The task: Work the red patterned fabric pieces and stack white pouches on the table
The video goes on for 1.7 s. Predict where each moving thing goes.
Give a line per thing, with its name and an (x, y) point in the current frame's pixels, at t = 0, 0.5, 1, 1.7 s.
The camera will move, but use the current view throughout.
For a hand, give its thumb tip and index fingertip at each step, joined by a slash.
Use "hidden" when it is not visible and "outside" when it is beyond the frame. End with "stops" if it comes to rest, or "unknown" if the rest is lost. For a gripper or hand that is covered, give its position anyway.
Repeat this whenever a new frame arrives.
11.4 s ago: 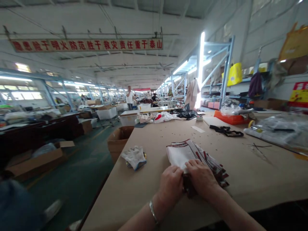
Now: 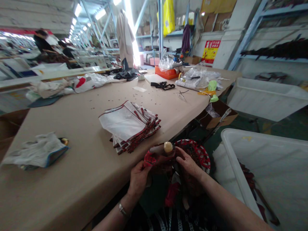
red patterned pouch with white lining: (161, 160) (176, 165) (188, 168) hidden
red patterned pouch with white lining: (123, 122) (123, 122) (122, 122) (112, 123)
left hand: (154, 164)/(153, 163) (130, 146)/(131, 146) (127, 141)/(131, 139) (112, 138)/(117, 137)

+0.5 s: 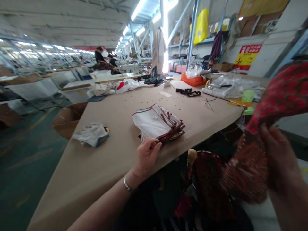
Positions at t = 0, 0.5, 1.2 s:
red patterned pouch with white lining: (197, 174) (209, 182) hidden
red patterned pouch with white lining: (152, 122) (152, 121) (145, 120)
left hand: (159, 144)/(159, 144) (155, 139)/(158, 138) (144, 133)/(148, 133)

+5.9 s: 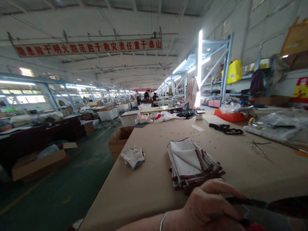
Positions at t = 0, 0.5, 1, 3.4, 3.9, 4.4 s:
red patterned pouch with white lining: (257, 212) outside outside hidden hidden hidden
left hand: outside (182, 155)/(180, 156) (190, 166)/(191, 165) (192, 157)/(193, 158) (189, 153)/(191, 155) (179, 176)/(184, 178)

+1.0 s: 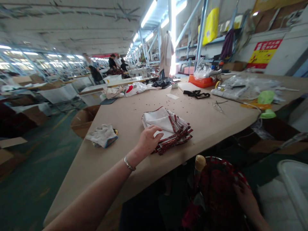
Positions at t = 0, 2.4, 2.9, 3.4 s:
red patterned pouch with white lining: (159, 122) (161, 127) (160, 127) (153, 130)
left hand: (162, 133)/(163, 132) (166, 125)/(167, 125) (161, 122)/(165, 123) (150, 144)/(155, 145)

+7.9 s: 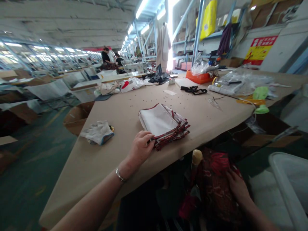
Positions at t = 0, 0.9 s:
red patterned pouch with white lining: (158, 120) (151, 117)
left hand: (153, 141)/(155, 138) (149, 130)/(152, 131)
right hand: (226, 174)/(224, 171) (162, 125)/(156, 122)

